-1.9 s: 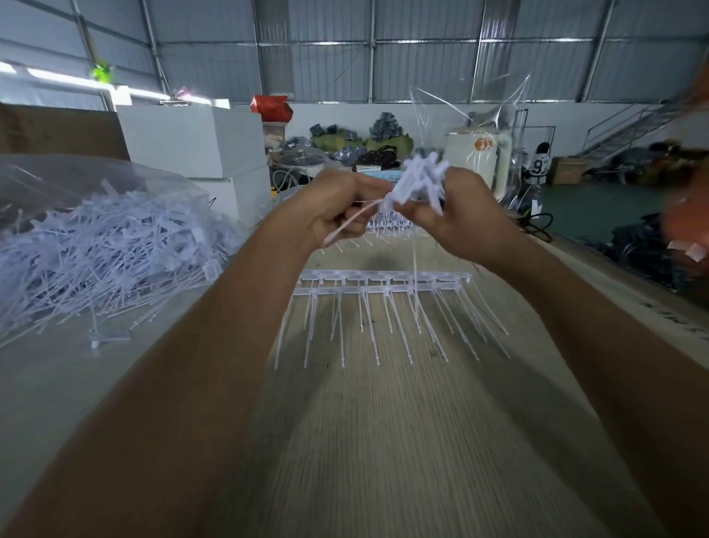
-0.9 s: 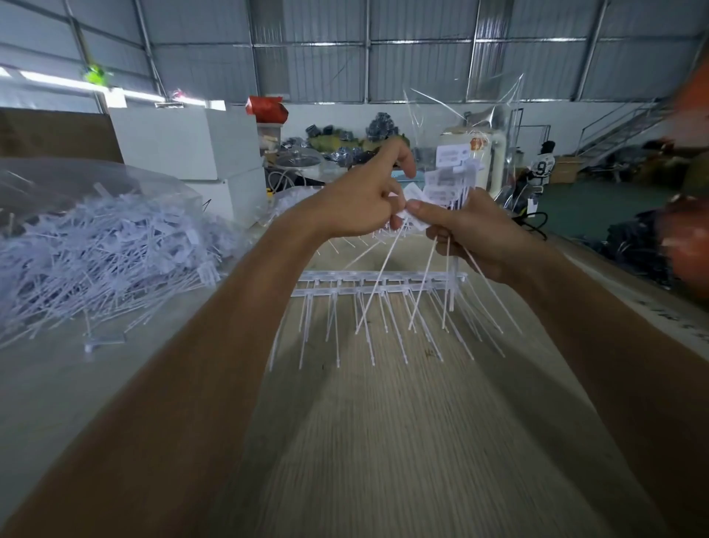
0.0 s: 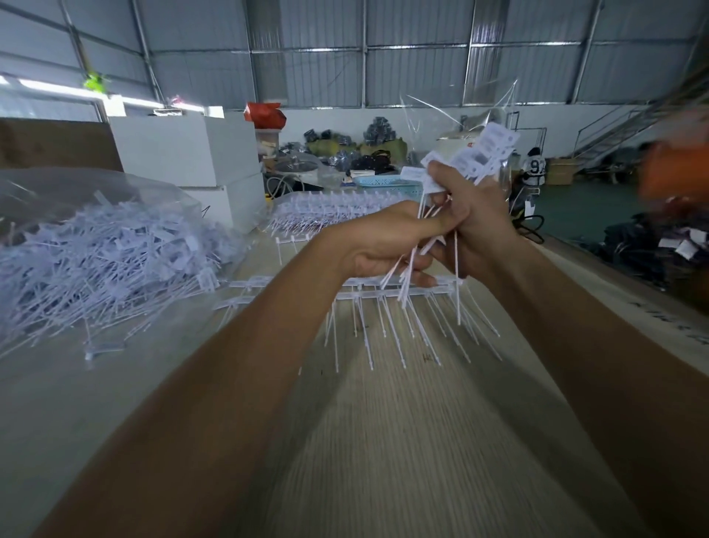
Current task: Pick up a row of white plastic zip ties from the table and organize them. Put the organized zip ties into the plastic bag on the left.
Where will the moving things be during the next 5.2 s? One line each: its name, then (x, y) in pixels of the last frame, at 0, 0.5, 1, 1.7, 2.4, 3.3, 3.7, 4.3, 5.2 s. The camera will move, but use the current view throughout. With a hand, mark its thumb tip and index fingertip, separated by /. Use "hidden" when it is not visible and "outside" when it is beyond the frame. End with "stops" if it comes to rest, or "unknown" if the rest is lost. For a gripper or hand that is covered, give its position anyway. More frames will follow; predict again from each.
bunch of white zip ties: (449, 194) (447, 199) (439, 219) (98, 274) (1, 233) (61, 235) hidden hidden hidden
row of white zip ties: (349, 297) (349, 297) (349, 297) (349, 297) (349, 297) (349, 297) (335, 292) (393, 293) (346, 283)
clear plastic bag of zip ties: (111, 257) (111, 257) (111, 257) (111, 257) (111, 257) (102, 243) (100, 245) (118, 263) (118, 263)
left hand: (464, 211)/(457, 239) (451, 212)/(455, 243) (449, 221)/(451, 233) (111, 255)/(116, 272) (19, 247)/(20, 242) (114, 254)/(79, 251) (92, 261)/(74, 218) (409, 290)/(397, 284) (414, 246)/(407, 266)
right hand: (427, 167)/(430, 179) (446, 164)/(433, 178) (447, 174)/(426, 207) (398, 258)/(398, 246) (390, 305)/(384, 288) (411, 270)/(399, 265) (430, 294)/(428, 283) (436, 295)/(435, 284) (437, 239)/(439, 241)

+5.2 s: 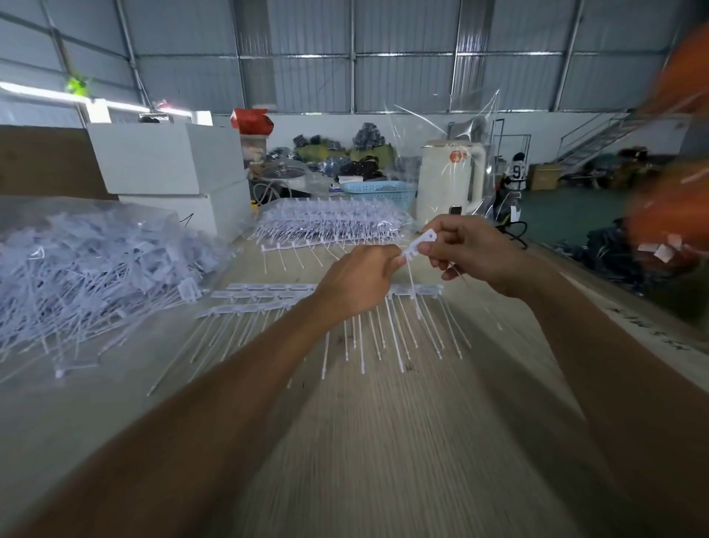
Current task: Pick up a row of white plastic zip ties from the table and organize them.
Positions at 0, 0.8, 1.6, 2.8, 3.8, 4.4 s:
row of white zip ties: (327, 295) (324, 285) (358, 254) (368, 240) (384, 237) (386, 238)
left hand: (398, 255)/(391, 274) (419, 248)/(409, 260) (373, 239)/(368, 251) (374, 233)/(370, 244) (380, 226)/(376, 249) (380, 231)/(388, 250)
right hand: (420, 248)/(422, 249) (420, 216)/(433, 247) (395, 231)/(403, 235) (384, 227)/(400, 241) (393, 223)/(406, 232) (410, 209)/(421, 228)

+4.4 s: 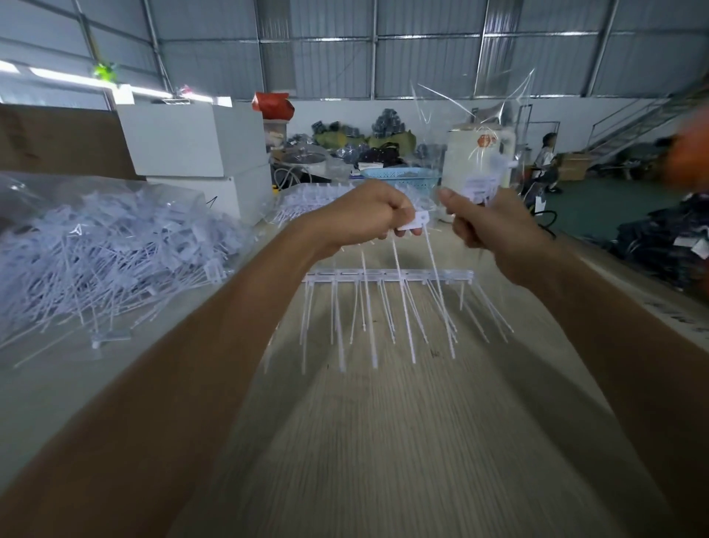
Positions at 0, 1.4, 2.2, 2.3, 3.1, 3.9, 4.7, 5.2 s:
row of white zip ties: (410, 224) (403, 205) (380, 207) (391, 213) (396, 193) (397, 209) (396, 206) (403, 207)
left hand: (406, 214)/(415, 235) (396, 187)/(399, 204) (376, 209)/(385, 214) (386, 215)/(386, 203) (388, 177)/(392, 202) (384, 203)/(382, 215) (370, 218)/(369, 223) (381, 212)/(391, 217)
right hand: (440, 192)/(450, 212) (413, 193)/(421, 208) (404, 183)/(398, 222) (405, 187)/(400, 224) (407, 179)/(411, 207) (397, 195)/(393, 232) (402, 197)/(421, 228) (416, 189)/(415, 211)

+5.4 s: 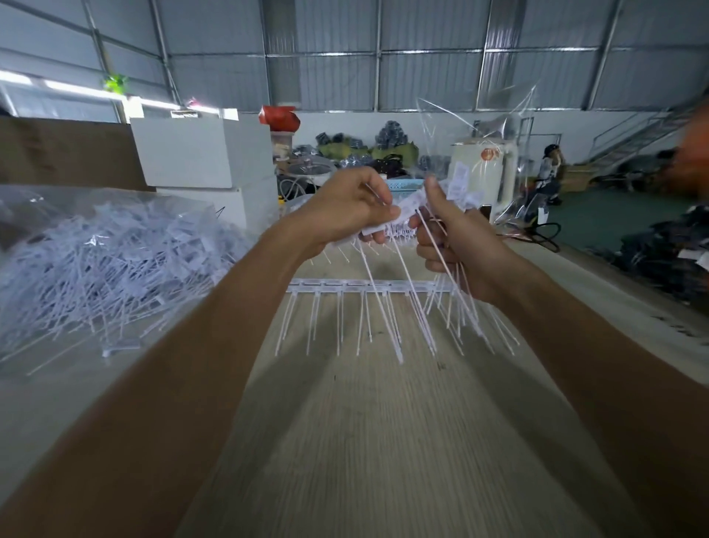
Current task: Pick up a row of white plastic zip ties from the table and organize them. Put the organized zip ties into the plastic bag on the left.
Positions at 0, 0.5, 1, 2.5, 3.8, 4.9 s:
row of white zip ties: (412, 211) (425, 204) (425, 203) (441, 191) (493, 196) (15, 313)
left hand: (396, 213)/(387, 206) (389, 194)/(388, 215) (394, 203)/(377, 211) (409, 187)/(409, 199) (477, 213)/(475, 264) outside
right hand: (420, 179)/(416, 225) (425, 191)/(430, 218) (421, 212)/(420, 218) (418, 180)/(411, 202) (482, 168)/(461, 181) (375, 307)/(366, 299)

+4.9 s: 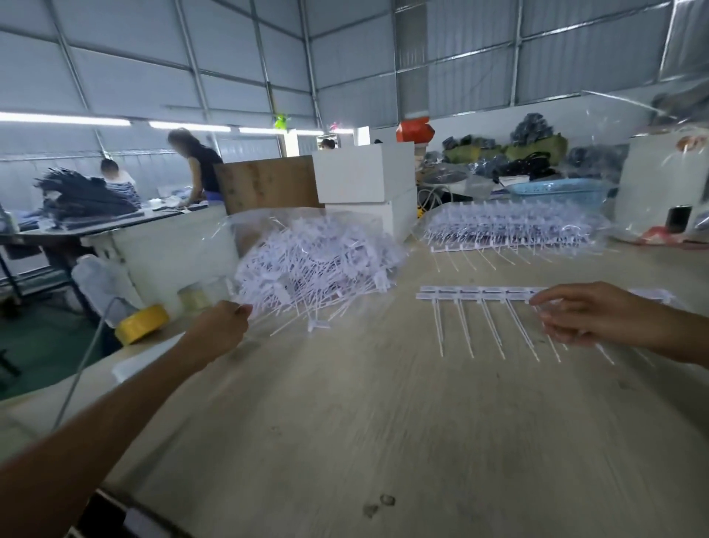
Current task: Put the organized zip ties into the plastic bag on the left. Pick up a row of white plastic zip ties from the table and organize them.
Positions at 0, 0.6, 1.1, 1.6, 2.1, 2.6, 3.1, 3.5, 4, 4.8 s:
row of white zip ties: (521, 296) (521, 296) (521, 296) (521, 296) (521, 296) (533, 297) (566, 282) (551, 304) (550, 292) (562, 287)
row of white zip ties: (521, 289) (521, 289) (521, 289) (521, 289) (521, 289) (546, 288) (628, 296) stops
left hand: (244, 308)/(241, 332) (303, 285)/(305, 299) (343, 278)/(344, 288) (377, 268)/(375, 268) (397, 252)/(399, 252) (485, 303)/(487, 297) (482, 281)/(491, 273) (508, 271)/(518, 276) (638, 243)/(637, 259) (594, 258)/(597, 266)
right hand: (545, 319)/(532, 310) (324, 297)/(332, 251) (381, 223)/(364, 215) (392, 247)/(376, 245) (517, 277)/(506, 280) (619, 278)/(607, 280) (643, 266)/(642, 275) (658, 257)/(678, 281) (646, 238)/(643, 254) (666, 222)/(660, 229)

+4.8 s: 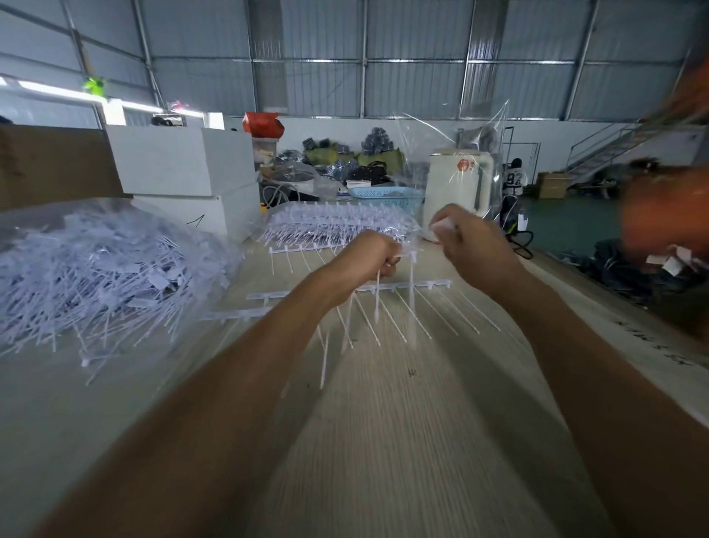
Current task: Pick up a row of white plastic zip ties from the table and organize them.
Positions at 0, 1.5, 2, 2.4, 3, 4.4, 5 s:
row of white zip ties: (360, 283) (381, 276) (391, 267) (382, 260) (389, 259) (393, 254) (389, 248)
left hand: (390, 255)/(390, 262) (400, 256)/(407, 268) (396, 251)/(389, 271) (390, 245)/(389, 258) (391, 262)/(402, 262) (385, 254)/(394, 252) (386, 229)/(376, 247)
right hand: (436, 223)/(433, 229) (423, 240)/(427, 257) (415, 239)/(427, 258) (402, 239)/(405, 254) (429, 241)/(424, 249) (392, 250)/(403, 274) (400, 237)/(411, 265)

